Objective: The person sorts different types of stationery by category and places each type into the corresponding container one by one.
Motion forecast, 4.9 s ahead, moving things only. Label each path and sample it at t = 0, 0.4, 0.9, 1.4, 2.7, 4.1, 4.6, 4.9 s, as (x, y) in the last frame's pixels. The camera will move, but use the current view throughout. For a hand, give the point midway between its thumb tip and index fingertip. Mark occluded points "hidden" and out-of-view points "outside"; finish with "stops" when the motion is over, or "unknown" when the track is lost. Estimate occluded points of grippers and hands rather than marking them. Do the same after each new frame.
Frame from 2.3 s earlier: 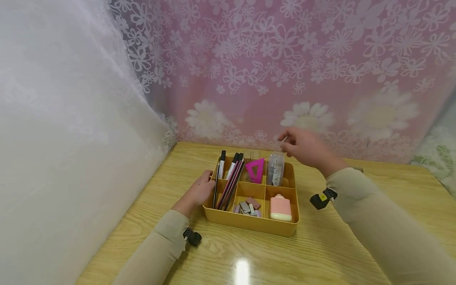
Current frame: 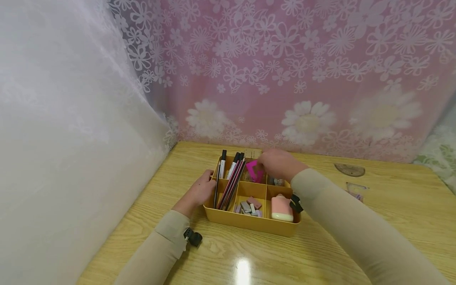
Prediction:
clear purple-tinted set square: (356, 191) (356, 191) (356, 191) (356, 191) (355, 190) (292, 160) (261, 164) (254, 167)
right hand: (265, 170) (268, 166) (292, 156) (328, 166) (358, 191) (308, 149) (276, 150) (265, 156)

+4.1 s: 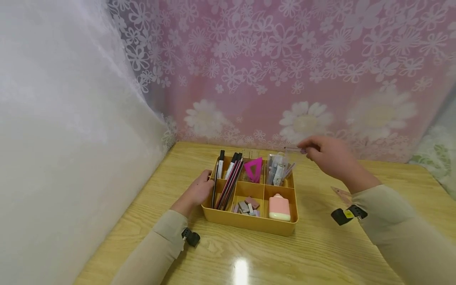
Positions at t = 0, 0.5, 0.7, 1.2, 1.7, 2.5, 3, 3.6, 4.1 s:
clear purple-tinted set square: (290, 160) (259, 164) (252, 167) (250, 169) stops
right hand: (306, 148) (274, 150) (263, 156) (261, 158) (274, 157) (332, 163) unknown

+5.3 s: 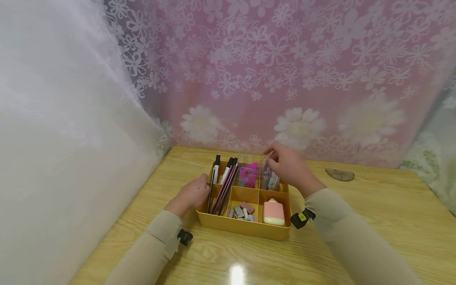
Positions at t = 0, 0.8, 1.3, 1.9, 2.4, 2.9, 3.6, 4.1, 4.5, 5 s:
translucent pinkish-brown set square: (261, 166) (249, 173) hidden hidden hidden hidden hidden hidden hidden hidden
translucent grey protractor: (340, 174) (340, 174) (340, 174) (338, 174) (336, 174) (331, 181) (329, 191) (325, 200) (325, 205) (317, 191)
right hand: (269, 158) (257, 165) (277, 163) (327, 172) (340, 180) (337, 187) (334, 194) (333, 205) (331, 207) (318, 179)

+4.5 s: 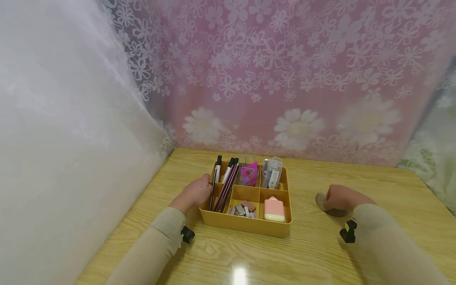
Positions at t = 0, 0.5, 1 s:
translucent grey protractor: (323, 202) (316, 188) hidden
right hand: (330, 205) (316, 177) unknown

